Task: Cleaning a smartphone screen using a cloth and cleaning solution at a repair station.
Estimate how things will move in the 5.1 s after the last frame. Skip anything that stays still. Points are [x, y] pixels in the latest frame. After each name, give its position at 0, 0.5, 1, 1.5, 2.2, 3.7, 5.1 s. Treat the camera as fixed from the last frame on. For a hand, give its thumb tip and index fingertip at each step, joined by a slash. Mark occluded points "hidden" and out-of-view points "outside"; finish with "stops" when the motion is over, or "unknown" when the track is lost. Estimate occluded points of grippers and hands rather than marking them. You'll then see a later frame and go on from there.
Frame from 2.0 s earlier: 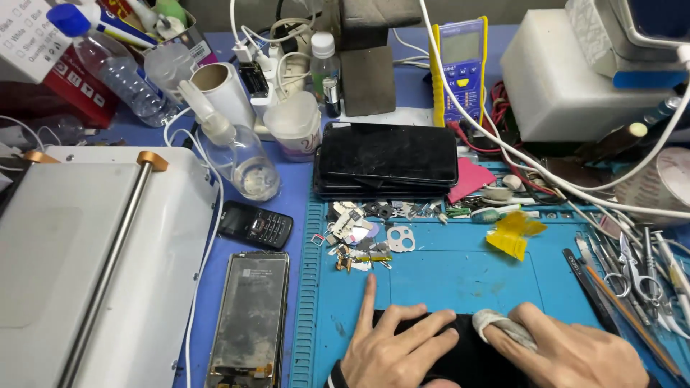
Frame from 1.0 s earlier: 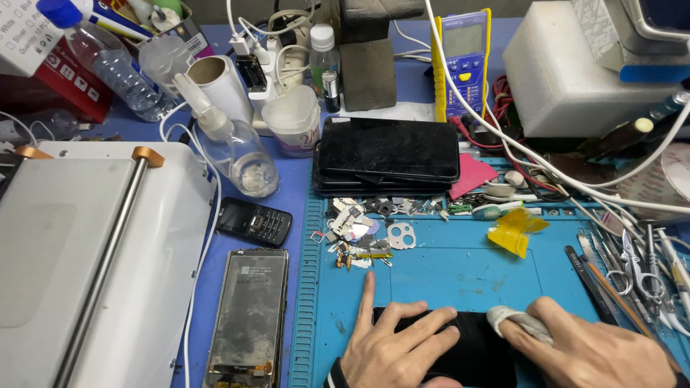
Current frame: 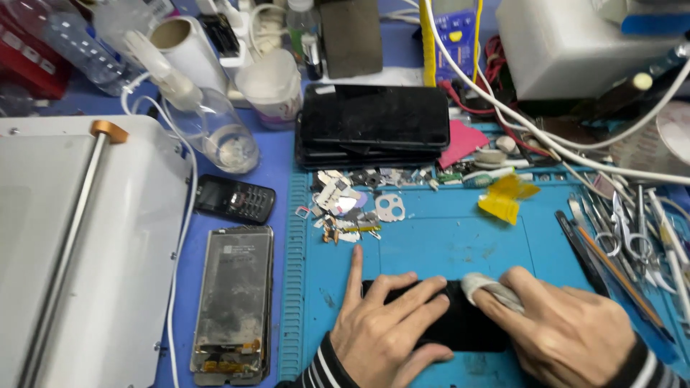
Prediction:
white cleaning cloth: [488, 290] [509, 294] [510, 297] [492, 295] [497, 314] [483, 316] [477, 314]
left hand: [448, 353]/[446, 301] [450, 350]/[445, 300] [448, 350]/[443, 298] [448, 350]/[441, 299] [450, 352]/[441, 302] [450, 351]/[443, 303] [446, 360]/[428, 268]
right hand: [518, 322]/[482, 284] [534, 320]/[500, 286] [538, 320]/[501, 286] [507, 310]/[488, 283] [521, 340]/[494, 309] [506, 344]/[480, 310] [497, 339]/[471, 309]

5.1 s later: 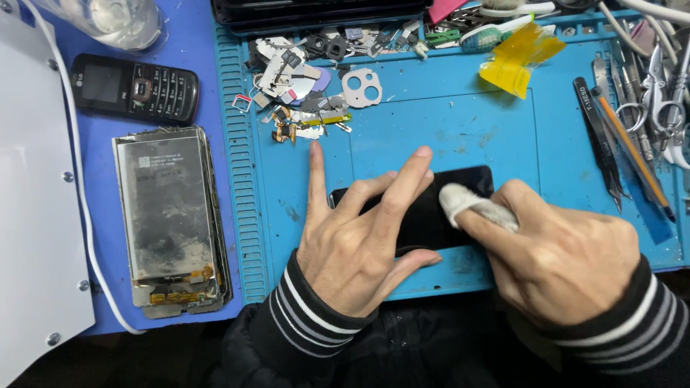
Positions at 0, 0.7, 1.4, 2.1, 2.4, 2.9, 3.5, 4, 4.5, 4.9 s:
black smartphone screen: [414, 213] [418, 212] [419, 208] [425, 221] [426, 222] [425, 224] [427, 224] [422, 228] [414, 216] [414, 212]
white cleaning cloth: [473, 206] [496, 187] [456, 182] [466, 174] [452, 180] [447, 177] [467, 184] [458, 190] [461, 205] [443, 190]
left hand: [435, 261]/[420, 158] [412, 252]/[401, 179] [415, 248]/[395, 166] [425, 259]/[403, 173] [426, 260]/[403, 173] [424, 260]/[404, 177] [424, 264]/[403, 177] [424, 266]/[399, 180] [413, 253]/[392, 174] [414, 253]/[395, 170]
right hand: [494, 231]/[467, 201] [516, 211]/[489, 178] [479, 213]/[447, 178] [488, 206]/[465, 167] [471, 208]/[448, 175] [463, 206]/[444, 175] [496, 211]/[464, 181] [480, 218]/[457, 184] [480, 228]/[452, 200] [468, 219]/[433, 186]

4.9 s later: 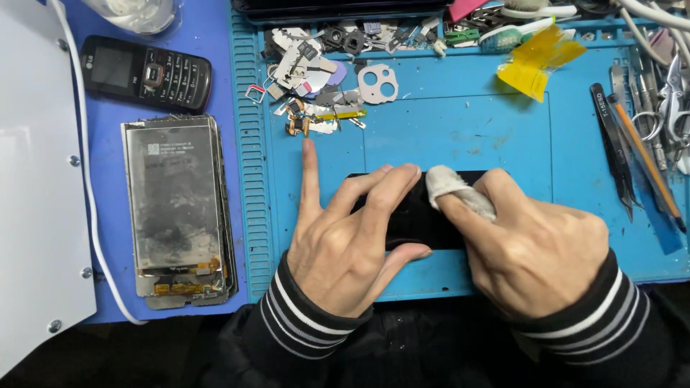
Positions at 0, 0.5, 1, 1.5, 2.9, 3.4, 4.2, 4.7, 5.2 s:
black smartphone screen: [427, 210] [431, 209] [444, 199] stops
white cleaning cloth: [456, 189] [507, 188] [519, 179] [459, 196] [463, 177] [463, 178] [460, 179] [445, 184] [443, 182]
left hand: [424, 253]/[410, 165] [422, 250]/[411, 167] [421, 248]/[394, 160] [411, 245]/[381, 158] [410, 250]/[381, 163] [409, 249]/[380, 162] [411, 251]/[382, 163] stops
right hand: [480, 219]/[446, 184] [530, 218]/[496, 180] [537, 201]/[508, 172] [484, 226]/[451, 190] [486, 200]/[452, 168] [484, 199]/[450, 169] [482, 204]/[450, 171] [468, 209]/[436, 180] [465, 213]/[431, 179]

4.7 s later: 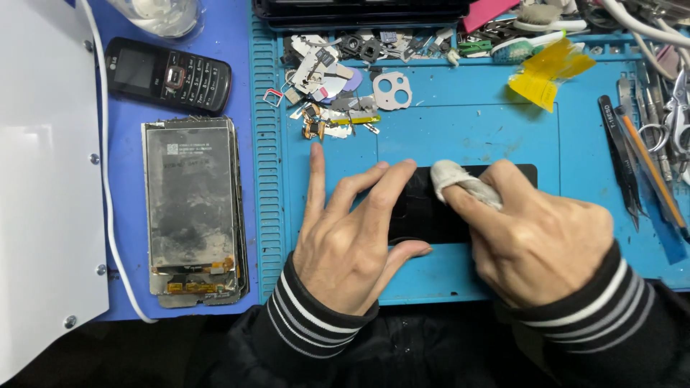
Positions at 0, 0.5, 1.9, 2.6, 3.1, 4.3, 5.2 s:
black smartphone screen: [458, 204] [461, 202] [464, 203] [463, 202] [484, 204] [485, 207] [498, 207]
white cleaning cloth: [461, 182] [460, 180] [449, 181] [480, 201] [507, 193] [474, 182] [460, 183]
left hand: [420, 248]/[403, 162] [421, 248]/[406, 161] [422, 249]/[404, 159] [424, 247]/[404, 159] [453, 264]/[429, 151] [430, 249]/[407, 159] [440, 251]/[407, 160]
right hand: [484, 207]/[452, 178] [480, 212]/[448, 176] [467, 209]/[437, 176] [500, 232]/[468, 192] [525, 225]/[498, 187] [493, 208]/[469, 178] [480, 226]/[456, 181]

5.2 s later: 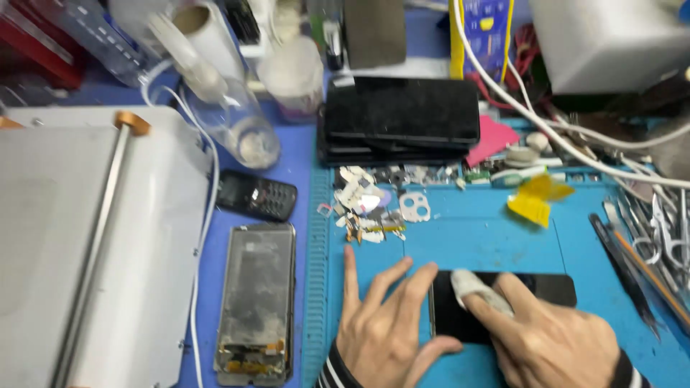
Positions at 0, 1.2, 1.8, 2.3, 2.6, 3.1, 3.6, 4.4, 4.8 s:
black smartphone screen: [505, 308] [515, 321] [500, 308] [495, 309] stops
white cleaning cloth: [478, 291] [478, 300] [468, 291] [475, 302] [475, 300] [491, 292] [477, 298] [458, 297] [452, 287]
left hand: [462, 347]/[430, 266] [473, 356]/[445, 285] [456, 348]/[437, 274] [456, 348]/[434, 273] [454, 346]/[434, 273] [455, 345]/[432, 275] [454, 347]/[431, 273] [457, 352]/[425, 259] [456, 351]/[424, 260]
right hand: [501, 333]/[474, 289] [500, 325]/[472, 300] [484, 319]/[461, 287] [491, 330]/[464, 297] [493, 329]/[465, 296] [508, 315]/[484, 286] [498, 327]/[471, 292] [475, 324]/[451, 295] [469, 318]/[446, 284]

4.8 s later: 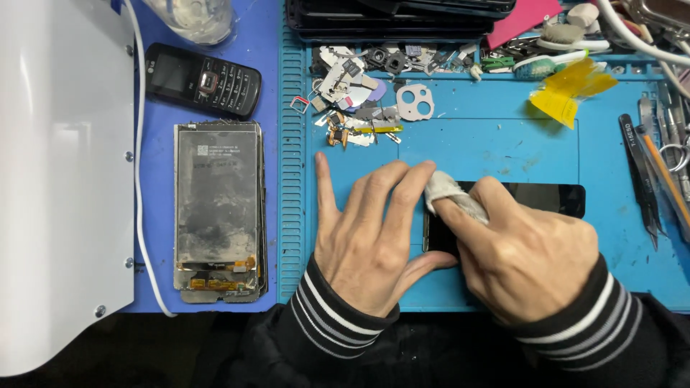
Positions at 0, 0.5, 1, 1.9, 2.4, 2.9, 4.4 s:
white cleaning cloth: [452, 194] [454, 204] [458, 208] [453, 198] [458, 195] [462, 193] [461, 261]
left hand: [451, 263]/[427, 162] [446, 265]/[429, 160] [451, 266]/[430, 159] [451, 266]/[430, 159] [453, 268]/[432, 160] [449, 270]/[429, 163] [481, 312]/[439, 165]
right hand: [468, 228]/[446, 191] [465, 237]/[443, 200] [473, 243]/[449, 202] [465, 230]/[445, 189] [476, 228]/[451, 189] [481, 220]/[452, 184] [473, 289]/[452, 255]

